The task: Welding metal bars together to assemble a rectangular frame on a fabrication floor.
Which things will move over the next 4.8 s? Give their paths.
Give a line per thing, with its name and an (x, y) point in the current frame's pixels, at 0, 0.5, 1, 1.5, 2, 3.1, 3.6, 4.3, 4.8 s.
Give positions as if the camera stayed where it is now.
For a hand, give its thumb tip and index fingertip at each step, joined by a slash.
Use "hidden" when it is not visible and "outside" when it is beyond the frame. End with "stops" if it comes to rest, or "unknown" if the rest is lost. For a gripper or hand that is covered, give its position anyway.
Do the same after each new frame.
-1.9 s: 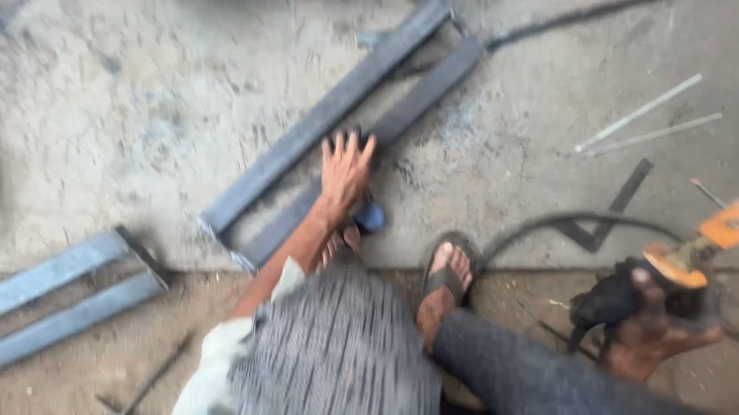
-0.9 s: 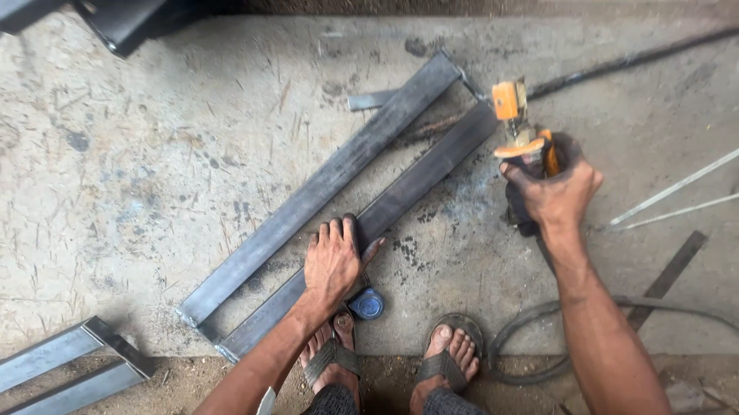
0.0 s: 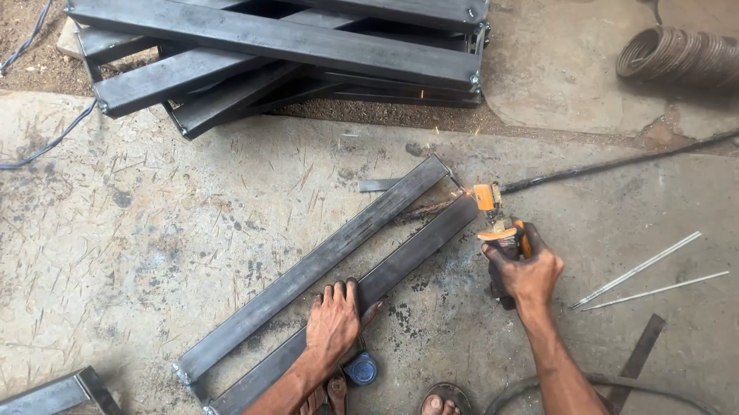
left hand: (380, 305)/(348, 282) (379, 307)/(347, 283) (379, 305)/(347, 282) (377, 306)/(352, 275) (375, 305)/(355, 272) stops

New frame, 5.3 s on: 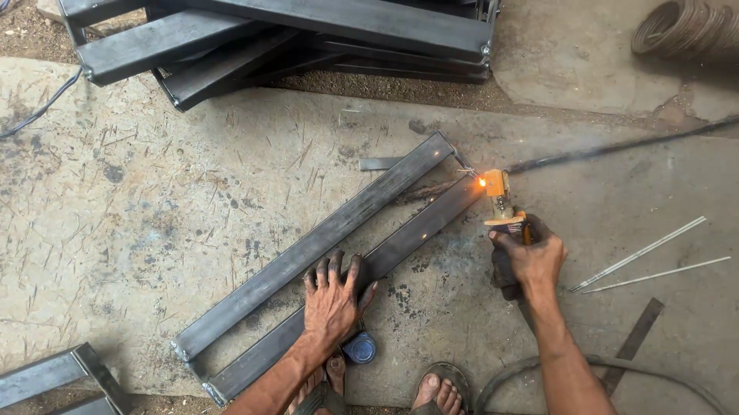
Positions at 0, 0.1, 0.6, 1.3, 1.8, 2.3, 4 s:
rectangular steel bar frame: (328, 269) (328, 268) (324, 267) (328, 237) stops
orange and black electrode holder: (505, 225) (504, 224) (594, 294) outside outside (502, 404) outside
welding rod: (640, 254) (640, 254) (640, 254) (640, 254) (640, 254) (640, 254) outside
left hand: (376, 287)/(355, 254) (376, 288)/(356, 255) (377, 286)/(360, 251) (337, 292)/(331, 265) (440, 305)/(474, 298) (560, 274)/(550, 254) outside
right hand: (496, 236)/(521, 218) (497, 235)/(523, 220) (572, 317)/(571, 295) outside outside outside outside

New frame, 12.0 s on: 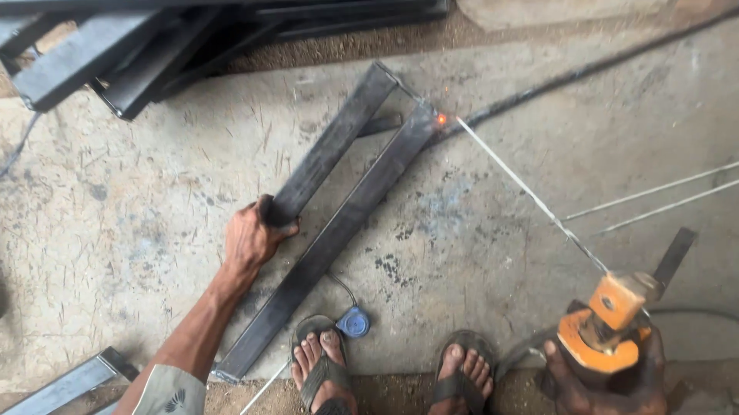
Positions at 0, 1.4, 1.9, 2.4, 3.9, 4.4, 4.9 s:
rectangular steel bar frame: (318, 225) (289, 224) (289, 224) (285, 233) (302, 239) (303, 237) (306, 230)
orange and black electrode holder: (603, 340) hidden hidden (579, 308) hidden hidden (696, 280)
welding rod: (533, 194) hidden hidden (516, 165) hidden hidden hidden
left hand: (299, 229)/(273, 208) (294, 221)/(256, 199) (293, 222)/(254, 201) (292, 229)/(256, 204) (280, 253)/(265, 211) (286, 250)/(269, 214) (295, 246)/(271, 210)

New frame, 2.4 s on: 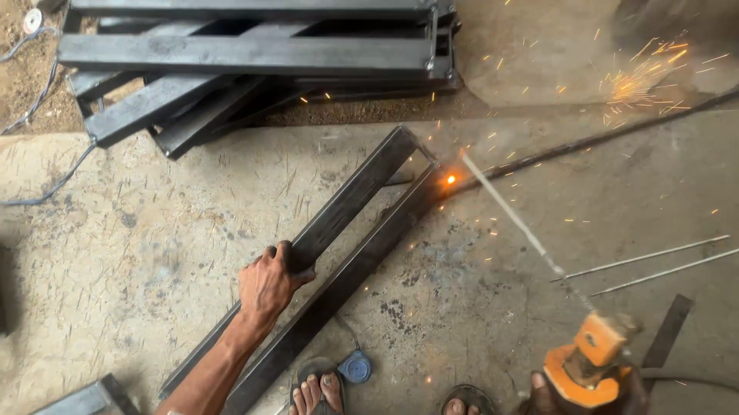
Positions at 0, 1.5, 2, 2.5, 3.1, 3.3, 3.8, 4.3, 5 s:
rectangular steel bar frame: (312, 274) (326, 283) (327, 281) (330, 275) (330, 279) (327, 276) (341, 283) stops
orange and black electrode holder: (589, 369) hidden hidden (711, 362) (706, 360) (703, 352) outside stops
welding rod: (527, 231) hidden hidden hidden hidden outside outside stops
left hand: (315, 273)/(285, 246) (299, 296)/(290, 254) (305, 293)/(293, 257) (314, 290)/(296, 253) (323, 281)/(303, 248) (316, 278)/(295, 246) (296, 293)/(280, 266) (244, 374)/(235, 363) outside

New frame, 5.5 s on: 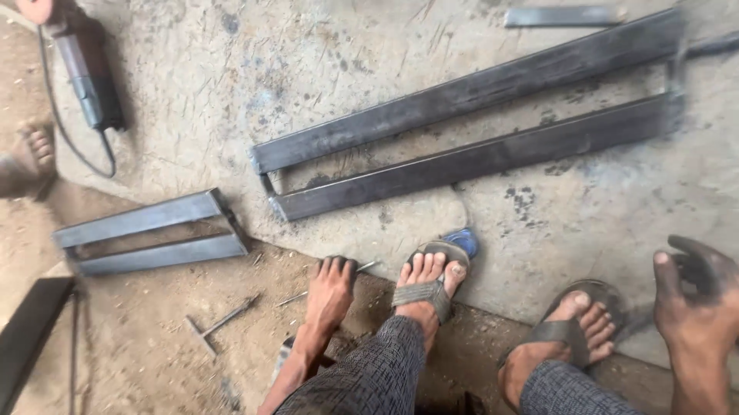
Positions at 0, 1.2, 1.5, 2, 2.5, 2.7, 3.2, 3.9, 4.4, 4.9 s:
welding rod: (329, 284) (666, 372) (630, 376) (619, 371) (611, 367) (703, 413) (655, 344) outside outside (691, 59)
left hand: (349, 272)/(350, 265) (488, 259)/(472, 210) (464, 256)/(463, 209) (455, 244)/(462, 203) (467, 244)/(466, 200) (466, 240)/(462, 194) (470, 227)/(470, 186) (479, 224)/(475, 195) outside (668, 122)/(640, 134)
right hand: (659, 259)/(675, 252) (564, 383)/(556, 374) (558, 375)/(542, 375) (553, 365)/(549, 360) (539, 360)/(537, 358) (578, 383)/(568, 371) (561, 354)/(569, 345) (571, 334)/(579, 330) outside outside

